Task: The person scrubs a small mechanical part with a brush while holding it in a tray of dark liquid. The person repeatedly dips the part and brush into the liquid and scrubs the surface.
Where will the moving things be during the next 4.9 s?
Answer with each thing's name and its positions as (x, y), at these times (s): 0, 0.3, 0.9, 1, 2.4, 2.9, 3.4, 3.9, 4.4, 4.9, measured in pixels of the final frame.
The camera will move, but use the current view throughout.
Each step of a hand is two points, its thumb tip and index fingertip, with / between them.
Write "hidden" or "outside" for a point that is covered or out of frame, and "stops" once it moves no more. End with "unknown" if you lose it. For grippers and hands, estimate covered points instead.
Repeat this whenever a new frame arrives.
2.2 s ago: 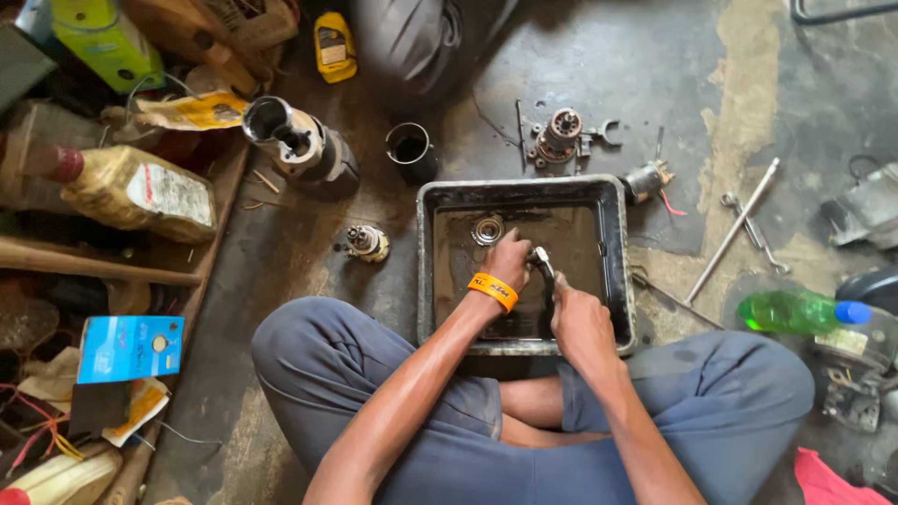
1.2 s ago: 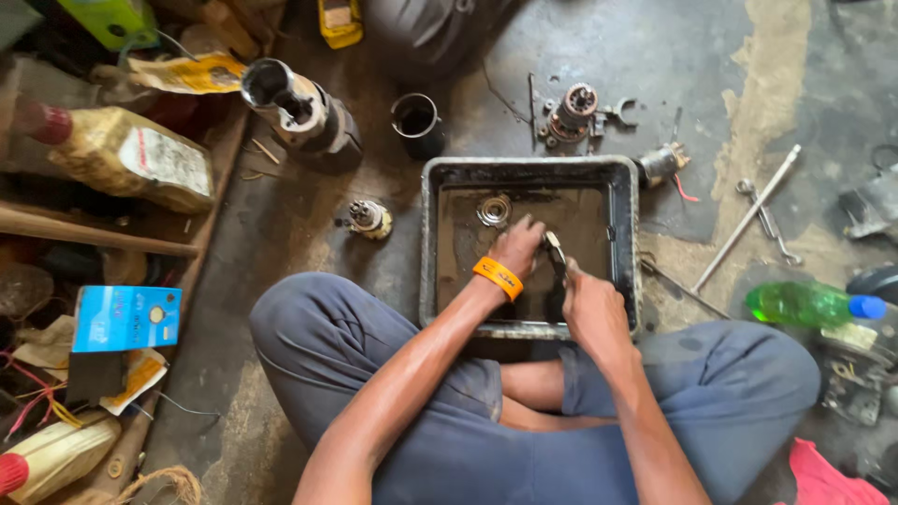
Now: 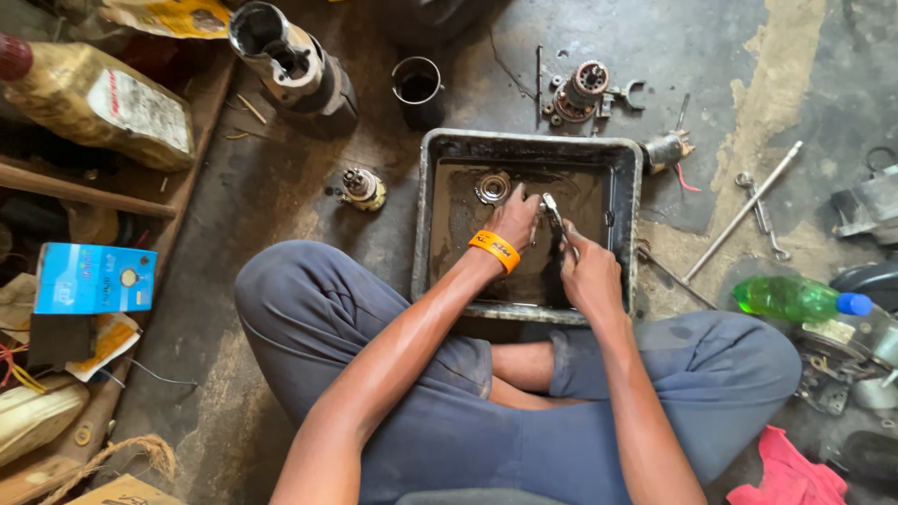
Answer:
small cleaning brush: (558, 222) (556, 220) (553, 236) (555, 233) (576, 252) (555, 258) (557, 233) (543, 242) (551, 249) (558, 241)
small cylindrical metal plunger: (540, 208) hidden hidden hidden (536, 233) (534, 225) (530, 217) (537, 224) hidden hidden
left hand: (532, 220)/(535, 208) (531, 222)/(537, 209) (530, 233)/(534, 216) (528, 237)/(535, 219) (523, 236)/(548, 210) (528, 233)/(526, 212) (523, 227)/(517, 204) (519, 223)/(521, 193) (528, 232)/(529, 211) (540, 231)/(534, 212)
right hand: (570, 250)/(566, 230) (565, 252)/(561, 243) (565, 263)/(561, 245) (567, 258)/(564, 249) (585, 274)/(581, 257) (573, 281)/(569, 271) (567, 264)/(563, 240) (555, 261)/(548, 247) (559, 265)/(553, 250) (560, 260)/(560, 248)

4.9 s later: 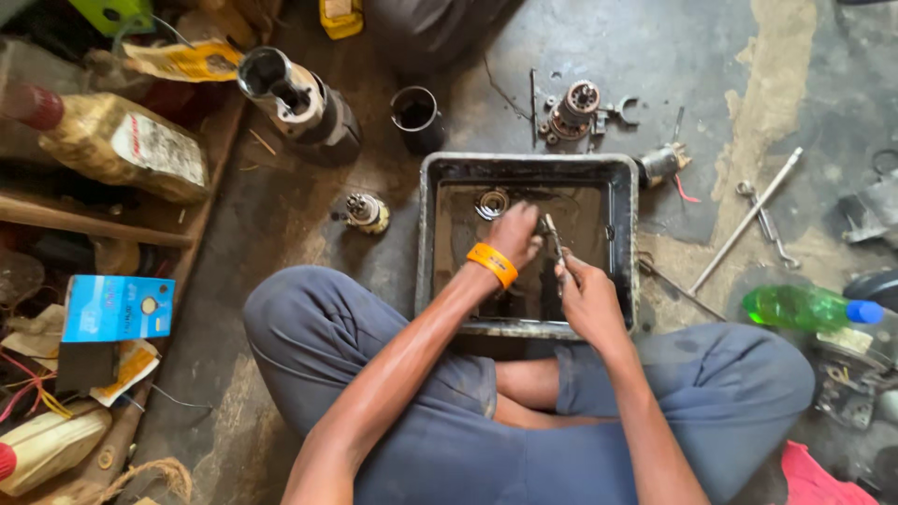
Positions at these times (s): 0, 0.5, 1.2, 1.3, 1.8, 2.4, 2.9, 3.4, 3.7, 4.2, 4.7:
small cleaning brush: (557, 243) (561, 229) (574, 247) (573, 256) (555, 271) (544, 237) (533, 252) (550, 247) (554, 241) stops
small cylindrical metal plunger: hidden hidden (535, 203) (544, 199) (529, 221) (523, 229) stops
left hand: (541, 233)/(534, 215) (537, 229)/(535, 209) (536, 216)/(528, 185) (543, 213)/(534, 177) (532, 227)/(526, 195) (517, 233)/(515, 216) (517, 227)/(517, 195) (525, 233)/(525, 203) (525, 238)/(521, 207) (523, 238)/(518, 209) (524, 237)/(519, 218)
right hand: (560, 262)/(560, 250) (562, 256)/(565, 240) (583, 275)/(578, 269) (582, 278)/(580, 265) (568, 288)/(567, 271) (558, 266)/(550, 260) (547, 266)/(544, 246) (562, 265)/(561, 248) (565, 265)/(562, 248) (566, 266)/(563, 249) (564, 267)/(561, 265)

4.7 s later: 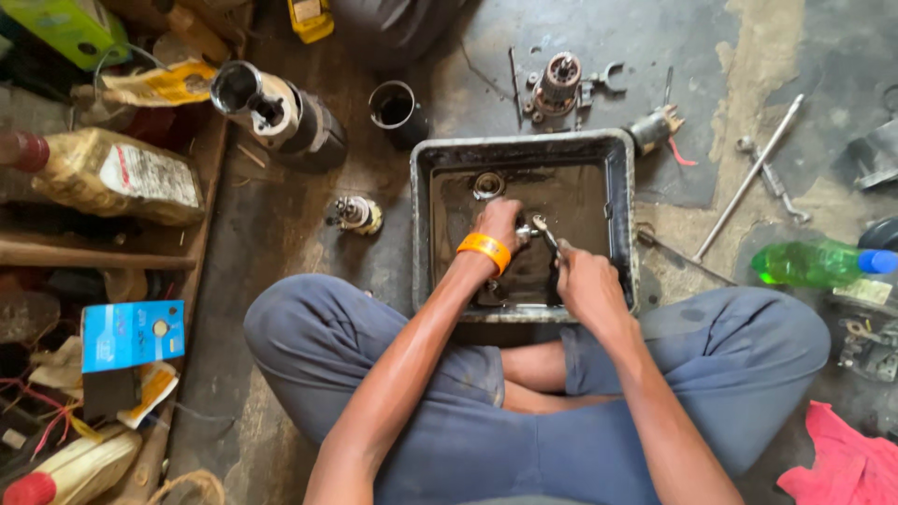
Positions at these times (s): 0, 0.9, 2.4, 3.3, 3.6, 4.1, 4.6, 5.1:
small cleaning brush: (550, 238) (549, 234) (542, 252) (545, 272) (551, 271) (544, 267) (549, 270) (554, 269)
small cylindrical metal plunger: (525, 231) (520, 230) (522, 239) (527, 235) (490, 224) (430, 206) stops
round metal gear ring: (487, 185) (487, 185) (487, 185) (487, 185) (487, 185) (489, 200) (491, 213) (492, 225)
left hand: (520, 237)/(513, 218) (521, 231)/(515, 221) (516, 235)/(513, 220) (522, 239)/(517, 227) (471, 211)/(467, 208) (496, 218)/(496, 197) (485, 214)/(492, 199) (503, 200)/(502, 189)
right hand: (560, 264)/(558, 262) (562, 259)/(560, 260) (557, 276)/(553, 259) (562, 295)/(558, 277) (564, 288)/(561, 270) (557, 285)/(553, 264) (561, 285)/(559, 265) (565, 287)/(565, 271)

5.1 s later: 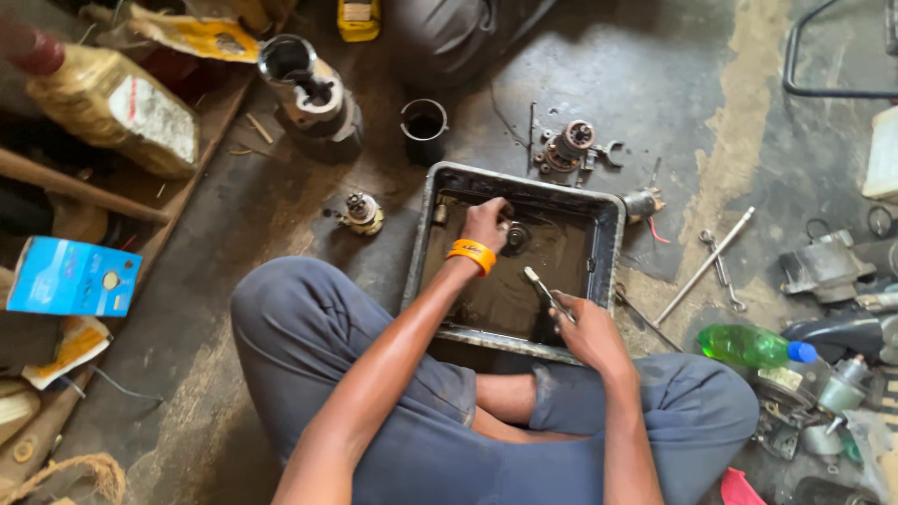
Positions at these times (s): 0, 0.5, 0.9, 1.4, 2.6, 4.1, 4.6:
small cleaning brush: (547, 292) (536, 250) (523, 244) (536, 245) (530, 241) (544, 249) (550, 270)
left hand: (508, 219)/(510, 208) (514, 248)/(518, 215) (514, 243)/(516, 193) (511, 236)/(517, 196) (512, 246)/(512, 212) (510, 240)/(526, 202) (505, 245)/(523, 219)
right hand: (557, 310)/(556, 295) (553, 282)/(548, 257) (537, 273)/(529, 252) (541, 278)/(534, 258) (540, 264)/(536, 246) (554, 270)/(551, 250) (564, 292)/(558, 277)

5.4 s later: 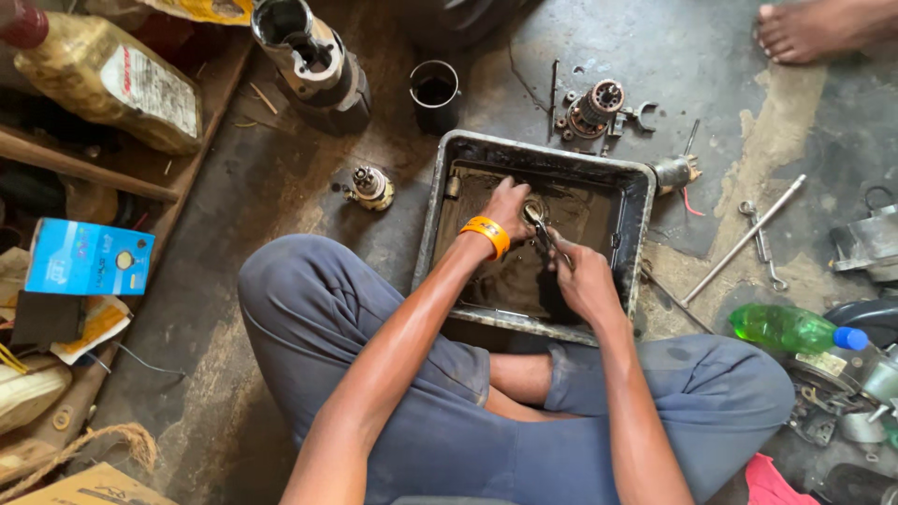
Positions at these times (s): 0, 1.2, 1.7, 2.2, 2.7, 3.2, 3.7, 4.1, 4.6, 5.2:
small cleaning brush: (553, 243) (552, 235) (560, 248) (568, 252) (553, 250) (545, 244) (564, 266) (549, 254) (546, 243) (557, 263)
round metal gear ring: (533, 212) (539, 216) (551, 231) (539, 219) (526, 222) (526, 223) (528, 227) (528, 227) (526, 232) (506, 217)
left hand: (531, 231)/(525, 193) (526, 222)/(541, 190) (542, 243)/(563, 207) (537, 223)/(540, 196) (521, 209)/(527, 190) (518, 207)/(525, 191) (528, 224)/(515, 198) (511, 216)/(513, 204) (524, 222)/(514, 202) (496, 206)/(500, 189)
right hand: (562, 252)/(553, 233) (564, 258)/(560, 253) (567, 259)/(562, 240) (585, 273)/(578, 254) (565, 268)/(558, 257) (557, 262)/(550, 242) (579, 286)/(572, 268) (563, 270)/(555, 247) (553, 258)/(549, 253) (572, 281)/(562, 271)

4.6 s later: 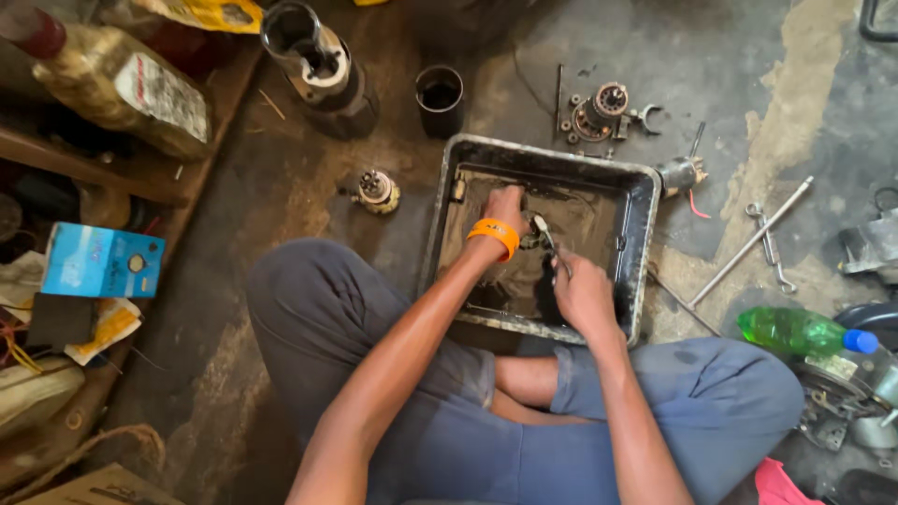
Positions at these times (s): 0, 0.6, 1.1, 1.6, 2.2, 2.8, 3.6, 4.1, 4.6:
small cleaning brush: (550, 243) (561, 263) (586, 277) (595, 273) (578, 280) (566, 287) (565, 277) (565, 250) (581, 242)
round metal gear ring: (530, 230) (510, 215) (494, 202) stops
forked lever: (644, 118) (644, 118) (644, 118) (661, 85) (555, 241) (551, 214) (549, 216) (548, 227) (553, 227)
left hand: (528, 221)/(518, 201) (500, 204)/(504, 187) (672, 174)/(691, 149) (676, 107)/(674, 108) (533, 245)/(538, 237) (532, 227)/(534, 212) (535, 231)/(528, 214) (539, 243)/(528, 233) (532, 231)/(537, 223)
right hand: (558, 257)/(554, 252) (576, 282)/(567, 271) (600, 290)/(594, 283) (601, 275)/(589, 269) (593, 301)/(589, 290) (582, 304)/(580, 291) (577, 291)/(575, 278) (589, 279)/(581, 260) (589, 276)/(582, 260)

